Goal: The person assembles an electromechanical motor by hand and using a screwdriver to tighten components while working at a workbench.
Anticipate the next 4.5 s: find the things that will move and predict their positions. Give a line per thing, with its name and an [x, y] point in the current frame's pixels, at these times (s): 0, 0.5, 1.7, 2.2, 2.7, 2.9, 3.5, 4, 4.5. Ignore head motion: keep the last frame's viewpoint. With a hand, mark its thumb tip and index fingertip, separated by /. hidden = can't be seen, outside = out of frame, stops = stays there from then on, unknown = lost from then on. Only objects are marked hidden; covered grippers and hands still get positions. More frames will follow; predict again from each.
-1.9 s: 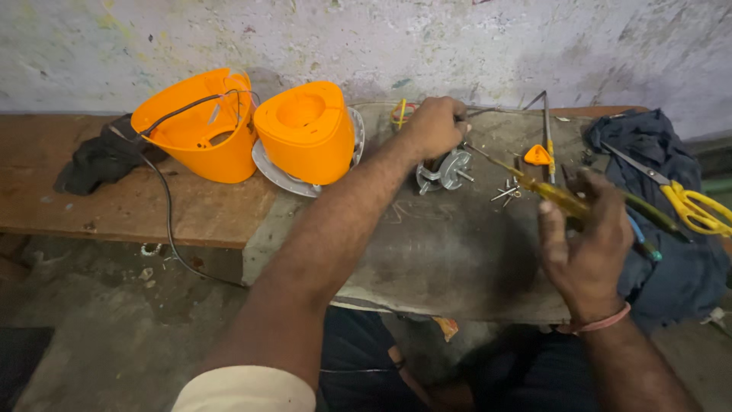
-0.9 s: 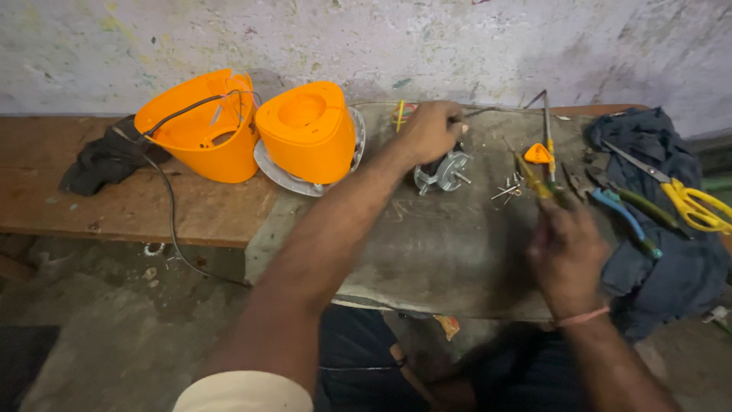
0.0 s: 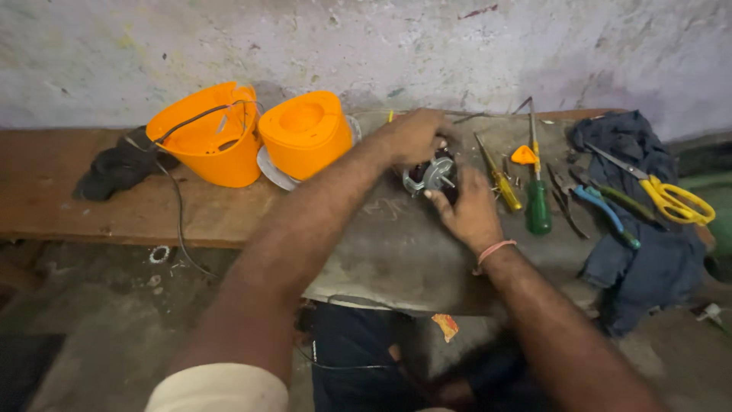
left hand: [443, 146]/[459, 137] [442, 150]/[450, 142] [442, 152]/[449, 148] stops

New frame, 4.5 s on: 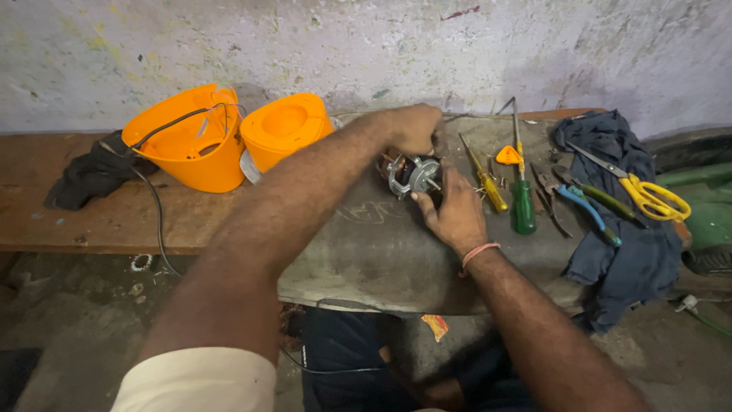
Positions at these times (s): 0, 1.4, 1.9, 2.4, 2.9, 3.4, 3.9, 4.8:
blue-handled pliers: [576, 201] [576, 201] [576, 201] [560, 189] [574, 182] [492, 176] [473, 168] [468, 169]
left hand: [424, 150]/[436, 150] [429, 156]/[436, 150] [423, 149]/[434, 150] [421, 143]/[439, 126] [426, 136]/[433, 119] [430, 135]/[446, 131] [424, 140]/[450, 141] [428, 141]/[448, 145]
right hand: [416, 196]/[445, 162] [415, 196]/[444, 161] [416, 195]/[443, 164] [558, 209]/[577, 195] [573, 192]/[598, 191] [482, 188]/[481, 189] [487, 186]/[501, 185] [477, 181]/[490, 180]

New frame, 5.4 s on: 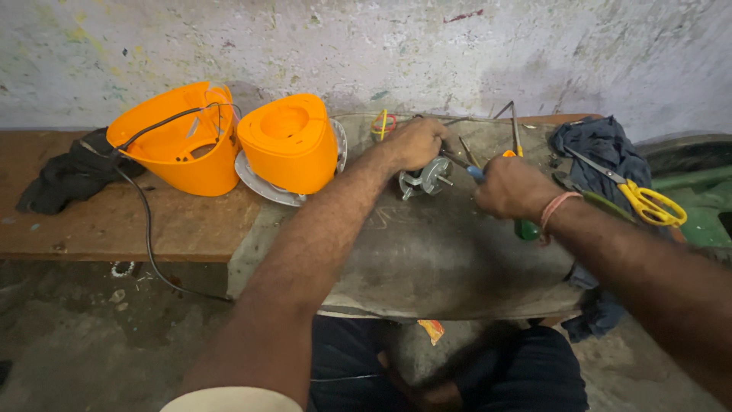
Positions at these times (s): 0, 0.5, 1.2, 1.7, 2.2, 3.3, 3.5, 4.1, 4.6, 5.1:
blue-handled pliers: [476, 174] [476, 175] [478, 169] [478, 164] [495, 177] [477, 170] [478, 170] [493, 174] [479, 172] [477, 172]
left hand: [437, 142]/[451, 143] [437, 138]/[445, 141] [435, 140]/[445, 144] [436, 140]/[445, 141] [432, 143]/[462, 132] [434, 143]/[451, 146] [435, 142]/[452, 144] [434, 142]/[453, 138] [434, 143]/[451, 146] [436, 142]/[451, 145]
right hand: [483, 189]/[498, 188] [478, 188]/[493, 188] [479, 184]/[493, 201] [496, 194]/[502, 167] [505, 199]/[516, 200] [485, 189]/[494, 199] [480, 183]/[496, 180] [497, 191]/[505, 195] [486, 194]/[490, 202] [482, 192]/[495, 209]

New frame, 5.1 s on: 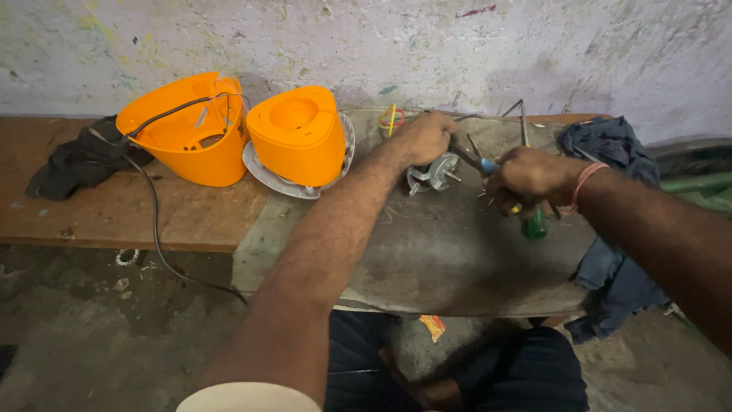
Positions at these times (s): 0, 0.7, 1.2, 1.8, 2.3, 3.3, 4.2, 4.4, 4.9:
metal electric motor: [431, 169] [432, 169] [431, 170] [431, 169] [431, 164] [430, 160] [429, 159] [428, 159] [425, 153]
blue-handled pliers: [488, 166] [492, 163] [551, 181] [583, 190] [571, 187] stops
left hand: [446, 136]/[460, 140] [445, 136]/[458, 138] [443, 137]/[460, 134] [441, 132]/[457, 122] [399, 132]/[394, 109] [390, 148]/[390, 130] [394, 160]/[395, 135] [395, 157]/[394, 130] [393, 159]/[393, 125]
right hand: [491, 187]/[504, 204] [513, 183]/[510, 154] [565, 212]/[579, 187] [567, 203]/[600, 196] [558, 215]/[584, 200] [423, 189]/[449, 144] [425, 187]/[450, 142] [425, 188]/[448, 143] [430, 179]/[453, 134]

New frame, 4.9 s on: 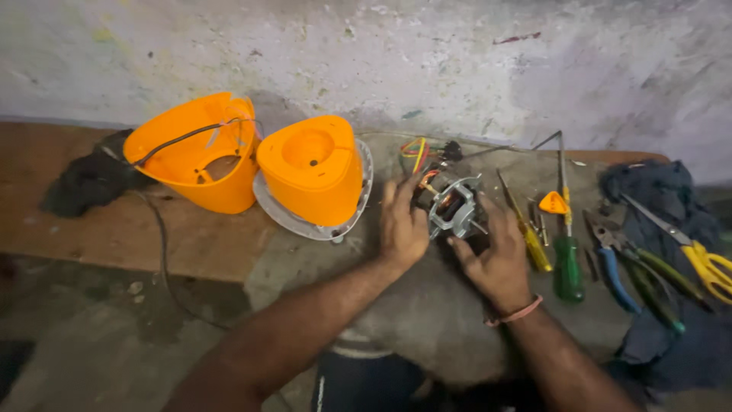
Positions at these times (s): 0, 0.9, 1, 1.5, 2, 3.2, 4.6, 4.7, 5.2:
metal electric motor: [451, 207] [454, 208] [454, 208] [456, 210] [453, 207] [455, 208] [438, 194] [443, 191] [449, 199]
left hand: [415, 208]/[417, 173] [419, 210]/[420, 177] [419, 210]/[420, 175] [421, 212]/[422, 177] [418, 211]/[421, 175] [416, 204]/[406, 163] [398, 191]/[399, 170] [399, 193]/[398, 168] [404, 198]/[405, 173]
right hand: [454, 236]/[484, 191] [456, 240]/[481, 199] [455, 240]/[481, 199] [455, 237]/[481, 198] [456, 238]/[481, 199] [445, 240]/[481, 195] [429, 229]/[466, 169] [437, 226]/[476, 167] [466, 197]/[468, 189]

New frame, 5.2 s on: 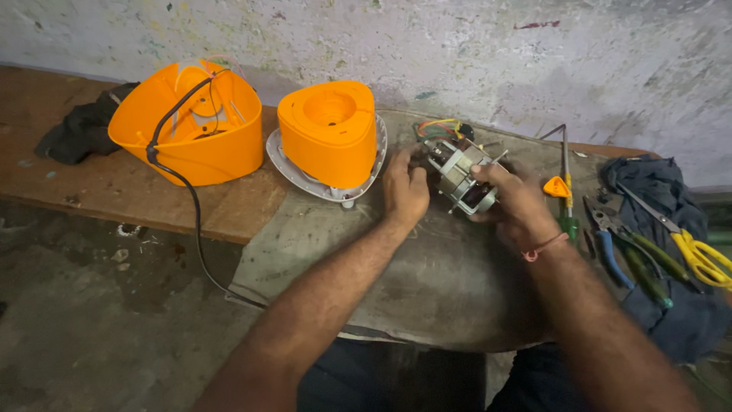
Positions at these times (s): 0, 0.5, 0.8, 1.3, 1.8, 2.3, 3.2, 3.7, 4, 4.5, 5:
metal electric motor: [462, 175] [468, 186] [476, 188] [471, 187] [473, 186] [475, 185] [474, 185] [476, 183] [473, 185] [466, 184] [463, 174]
left hand: [416, 171]/[419, 146] [439, 180]/[434, 147] [450, 177]/[451, 152] [431, 150]/[431, 145] [423, 164]/[434, 154] [449, 168]/[450, 160] [449, 170]/[443, 162] [450, 179]/[410, 123] [449, 178]/[438, 141] [445, 174]/[442, 145] [455, 176]/[448, 145]
right hand: [482, 172]/[481, 166] [481, 192]/[485, 169] [486, 192]/[491, 172] [485, 192]/[490, 172] [489, 194]/[495, 172] [489, 193]/[495, 171] [486, 192]/[491, 171] [499, 196]/[489, 162] [495, 194]/[486, 164] [485, 195]/[499, 179] [476, 184]/[493, 154]

